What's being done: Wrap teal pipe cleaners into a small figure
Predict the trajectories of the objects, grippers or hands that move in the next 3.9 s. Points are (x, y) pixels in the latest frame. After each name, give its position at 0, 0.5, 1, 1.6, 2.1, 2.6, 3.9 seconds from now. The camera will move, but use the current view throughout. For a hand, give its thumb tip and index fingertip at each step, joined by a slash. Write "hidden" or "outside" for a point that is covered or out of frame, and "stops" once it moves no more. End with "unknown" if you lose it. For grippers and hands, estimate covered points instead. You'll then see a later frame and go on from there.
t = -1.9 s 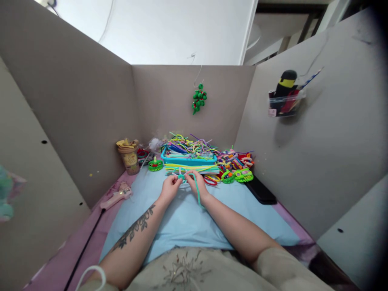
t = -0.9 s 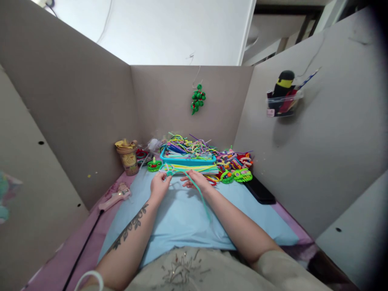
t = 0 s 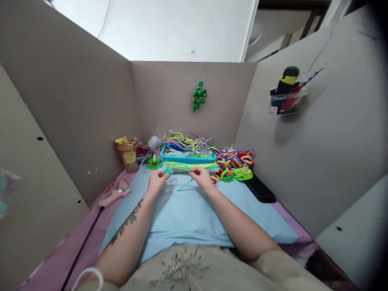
teal and white pipe cleaner figure: (169, 171) (176, 178) (179, 180) (175, 173) (174, 172) (161, 166) (179, 173)
left hand: (168, 175)/(162, 179) (176, 182)/(169, 185) (180, 184)/(174, 185) (177, 176)/(172, 180) (177, 175)/(176, 178) (162, 167)/(159, 173) (181, 178)/(174, 183)
right hand: (189, 173)/(192, 175) (195, 167)/(195, 168) (197, 164)/(198, 166) (184, 176)/(186, 171) (177, 188)/(172, 186) (168, 204)/(159, 203) (184, 175)/(182, 176)

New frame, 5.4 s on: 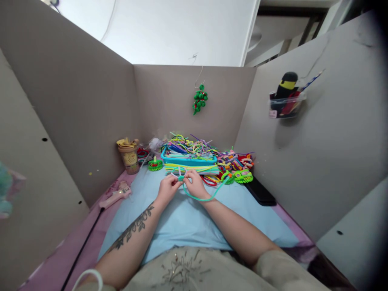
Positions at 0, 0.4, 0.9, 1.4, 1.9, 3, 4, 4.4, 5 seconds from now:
left hand: (182, 182)/(177, 187) (177, 175)/(172, 182) (179, 177)/(172, 183) (180, 179)/(173, 184) (184, 184)/(176, 188) (180, 181)/(179, 177) (179, 179)/(175, 175) (179, 180)/(178, 172) (178, 183)/(177, 175)

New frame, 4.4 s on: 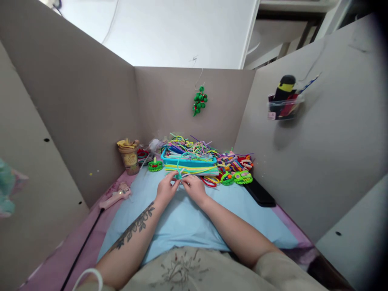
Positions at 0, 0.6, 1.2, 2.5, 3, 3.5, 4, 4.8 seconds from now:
left hand: (179, 181)/(178, 173) (178, 183)/(177, 176) (179, 182)/(175, 172) (181, 179)/(179, 182) (182, 180)/(177, 170) (180, 181)/(176, 173) (176, 180)/(175, 173) (171, 177)/(169, 171)
right hand: (183, 182)/(180, 183) (183, 184)/(181, 186) (185, 182)/(182, 184) (184, 177)/(186, 182) (186, 175)/(188, 180) (184, 178)/(185, 181) (200, 172)/(196, 171) (193, 171)/(191, 170)

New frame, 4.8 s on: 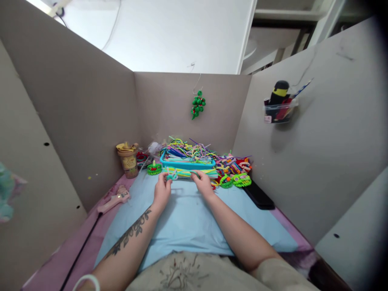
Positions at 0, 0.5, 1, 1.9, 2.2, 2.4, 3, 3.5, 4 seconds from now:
teal and white pipe cleaner figure: (173, 176) (172, 177) (179, 182) (179, 183) (174, 177) (172, 175) (158, 171) (149, 171) (166, 176)
left hand: (170, 180)/(168, 174) (170, 180)/(167, 175) (177, 186)/(178, 180) (178, 186)/(178, 180) (175, 180)/(171, 176) (173, 178)/(169, 175) (162, 174)/(158, 175) (151, 174)/(146, 177) (170, 176)/(164, 175)
right hand: (192, 174)/(190, 173) (190, 177)/(192, 182) (186, 179)/(189, 184) (180, 188)/(181, 185) (181, 190)/(180, 181) (180, 190)/(179, 178) (182, 192)/(175, 187) (193, 183)/(186, 182) (188, 181)/(183, 178)

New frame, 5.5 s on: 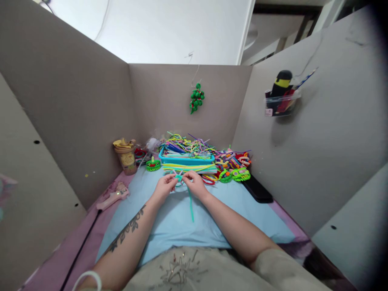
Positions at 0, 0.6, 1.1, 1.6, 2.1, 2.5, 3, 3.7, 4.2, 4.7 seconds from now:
teal and white pipe cleaner figure: (179, 178) (179, 178) (180, 178) (179, 178) (179, 177) (178, 179) (177, 178) (165, 173) (166, 174) (163, 172)
left hand: (180, 179)/(178, 176) (181, 179)/(177, 179) (181, 180)/(180, 180) (180, 179)/(180, 179) (180, 179)/(179, 179) (181, 181)/(178, 180) (180, 182)/(177, 179) (169, 173)/(164, 176) stops
right hand: (184, 177)/(182, 181) (183, 177)/(184, 179) (182, 177)/(184, 179) (183, 176)/(183, 180) (182, 178)/(183, 175) (181, 179)/(182, 182) (181, 180)/(180, 180) (186, 181)/(181, 178) (186, 185)/(178, 182) (176, 194)/(168, 197)

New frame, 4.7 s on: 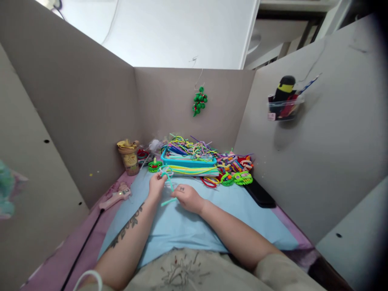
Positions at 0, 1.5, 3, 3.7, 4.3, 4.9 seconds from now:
teal and white pipe cleaner figure: (165, 174) (179, 180) (181, 184) (180, 178) (173, 174) (179, 179)
left hand: (168, 175)/(166, 176) (181, 181)/(177, 179) (182, 188)/(181, 181) (181, 181)/(178, 186) (174, 176)/(173, 182) (178, 181)/(175, 187)
right hand: (178, 196)/(170, 198) (182, 183)/(180, 184) (183, 183)/(185, 186) (184, 178)/(184, 179) (201, 171)/(198, 170) (194, 172)/(195, 173)

